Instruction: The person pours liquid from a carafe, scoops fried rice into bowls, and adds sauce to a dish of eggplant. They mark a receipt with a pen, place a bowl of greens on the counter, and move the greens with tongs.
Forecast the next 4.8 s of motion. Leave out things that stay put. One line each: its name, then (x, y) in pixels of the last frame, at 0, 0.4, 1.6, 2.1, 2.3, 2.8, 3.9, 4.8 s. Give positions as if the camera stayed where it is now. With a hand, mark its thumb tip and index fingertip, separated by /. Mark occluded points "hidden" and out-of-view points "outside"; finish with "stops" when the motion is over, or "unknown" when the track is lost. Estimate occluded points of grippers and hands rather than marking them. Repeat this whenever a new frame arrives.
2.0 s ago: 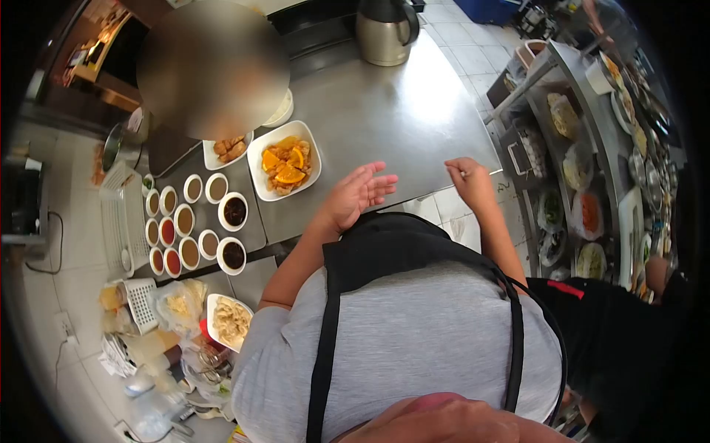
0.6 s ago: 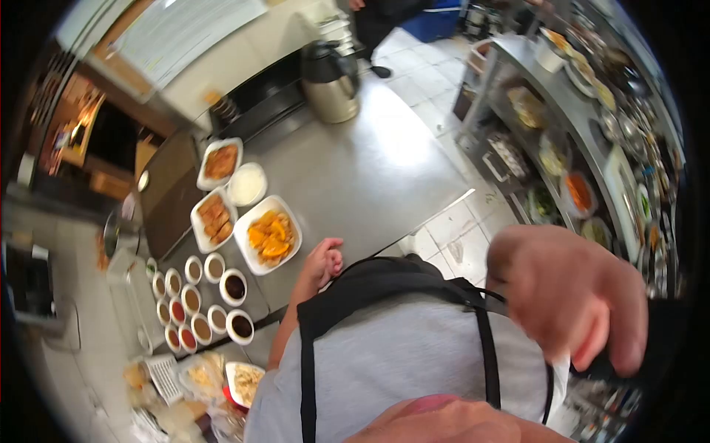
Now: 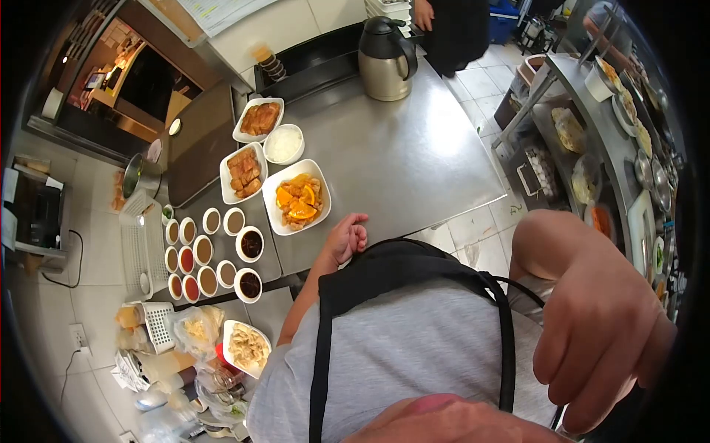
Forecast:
steel carafe with black lid: (385, 60) (385, 60) (379, 59) (320, 8) (315, 15) (333, 22) (333, 34) (333, 34)
left hand: (354, 214)/(365, 219) (354, 214)/(365, 219) (327, 236)/(338, 235) (323, 234)/(334, 232) stops
right hand: (630, 385)/(604, 386) (620, 381)/(594, 398) (389, 46)/(402, 48) outside (333, 2)/(341, 6) (350, 8)/(358, 14) (365, 167)/(362, 162) (357, 176)/(352, 170)

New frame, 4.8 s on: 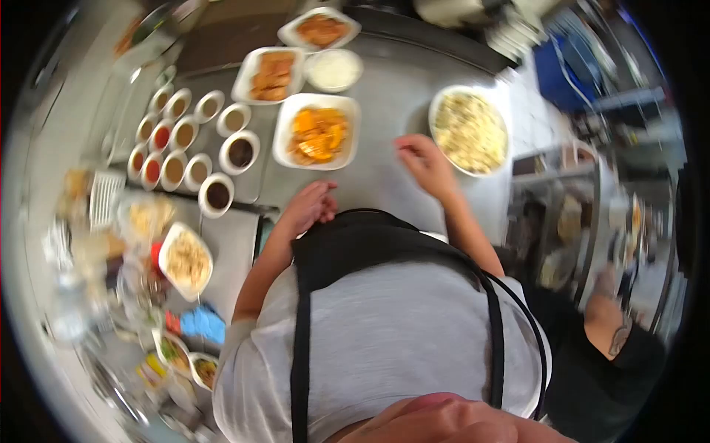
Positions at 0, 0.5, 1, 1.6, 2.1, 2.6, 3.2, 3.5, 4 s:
white plastic rice paddle: hidden hidden hidden hidden hidden outside (354, 117) (393, 45) (454, 83)
left hand: (323, 183)/(336, 186) (297, 216)/(308, 212) (180, 349)/(181, 340) (184, 430)/(187, 434) (203, 432)/(206, 437) outside (338, 205)/(346, 192) (363, 146)/(369, 144) (397, 121)/(404, 133)
right hand: (401, 153)/(399, 144) (502, 132)/(498, 130) (489, 123)/(501, 119) (246, 249)/(240, 218) (207, 300)/(189, 288) (237, 308)/(222, 290) (354, 181)/(343, 151) (407, 90)/(398, 69) (477, 116)/(468, 94)

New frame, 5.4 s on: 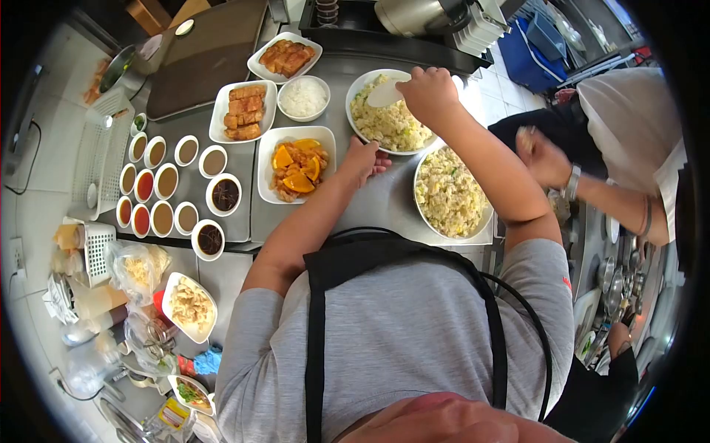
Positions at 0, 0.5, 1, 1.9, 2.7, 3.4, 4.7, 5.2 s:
white plastic rice paddle: (390, 92) (379, 97) (392, 99) (423, 129) (428, 104) (425, 92) (386, 76) (398, 73)
left hand: (377, 143)/(371, 140) (375, 143)/(371, 139) (375, 143)/(371, 138) (376, 142)/(373, 139) (379, 146)/(379, 139) (376, 136)/(384, 139) stops
right hand: (412, 96)/(414, 94) (398, 97)/(394, 97) (426, 103)/(418, 101) (463, 134)/(443, 128) (468, 132)/(449, 113) (444, 125)/(439, 105) (412, 84)/(406, 82) (426, 84)/(417, 78)

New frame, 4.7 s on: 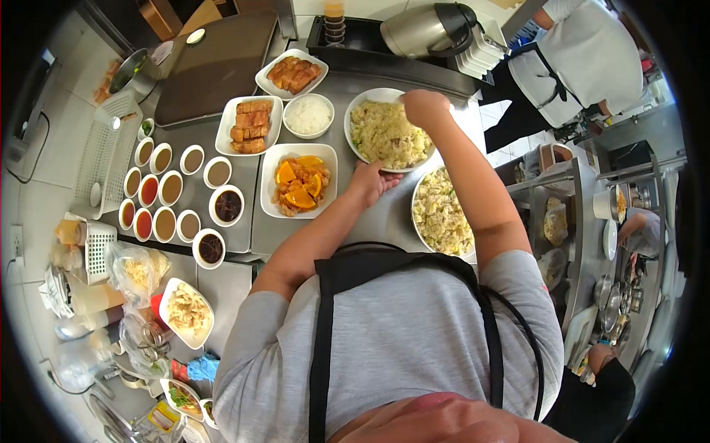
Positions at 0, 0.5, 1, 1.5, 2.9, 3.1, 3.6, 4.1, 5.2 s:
white plastic rice paddle: (388, 97) (399, 95) (512, 199) (478, 199) (424, 187) (431, 188) (429, 203) (464, 204) (468, 218)
large white bowl of fried rice: (389, 131) (389, 126) (377, 102) stops
large white bowl of fried rice: (447, 213) (447, 213) (447, 213) (445, 208) (432, 203) (432, 204) (426, 201) (433, 202) (434, 205)
left hand: (380, 160)/(387, 158) (378, 154)/(384, 155) (373, 133)/(380, 137) (420, 168)/(420, 160) (397, 181)/(404, 162) stops
right hand: (413, 106)/(407, 103) (426, 106)/(418, 101) (520, 233)/(523, 209) (501, 226)/(494, 207) (461, 194)/(444, 183) (470, 192)/(451, 181) (469, 202)/(451, 198) (491, 213)/(477, 208) (480, 237)/(472, 220)

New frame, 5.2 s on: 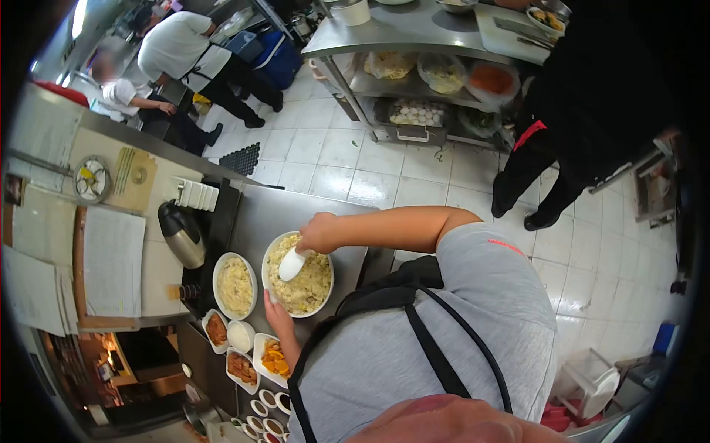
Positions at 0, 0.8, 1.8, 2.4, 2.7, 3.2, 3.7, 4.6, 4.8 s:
white plastic rice paddle: (293, 262) (294, 266) (321, 216) (333, 212) (328, 231) (305, 267) (303, 275) (276, 283) (278, 282)
large white bowl of fried rice: (297, 275) hidden (285, 276) (290, 274) (291, 279) (292, 284) (293, 292) stops
right hand: (316, 247)/(301, 253) (318, 260)/(310, 258) (357, 204)/(337, 208) (367, 200)/(346, 205) (358, 215)/(340, 221) (335, 255)/(317, 254) (329, 265)/(314, 266) (295, 266)/(284, 268) (298, 264)/(286, 266)

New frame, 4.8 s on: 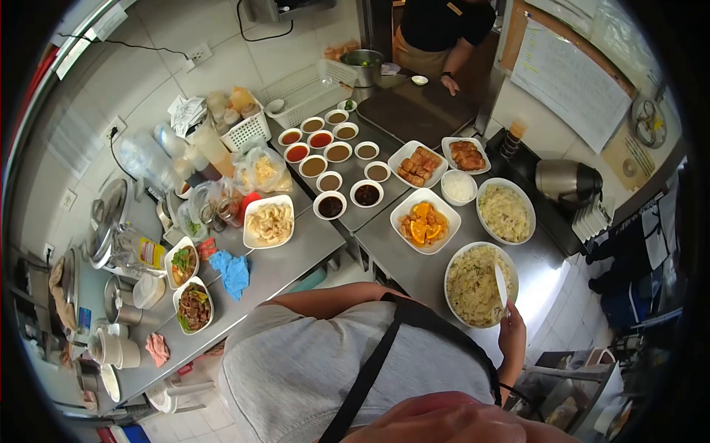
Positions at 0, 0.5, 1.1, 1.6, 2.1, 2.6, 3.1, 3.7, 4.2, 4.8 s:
white plastic rice paddle: (501, 288) (503, 290) (511, 287) (510, 288) (504, 294) (503, 288) (508, 288) (495, 303) (500, 294) (498, 302)
left hand: (404, 312)/(418, 315) (411, 305)/(410, 303) (343, 285)/(337, 285) (330, 300)/(329, 303) (331, 299)/(331, 303) (332, 302)/(332, 305) (348, 295)/(340, 301) (433, 279)/(424, 282) (454, 278)/(448, 275) (452, 280)/(448, 276)

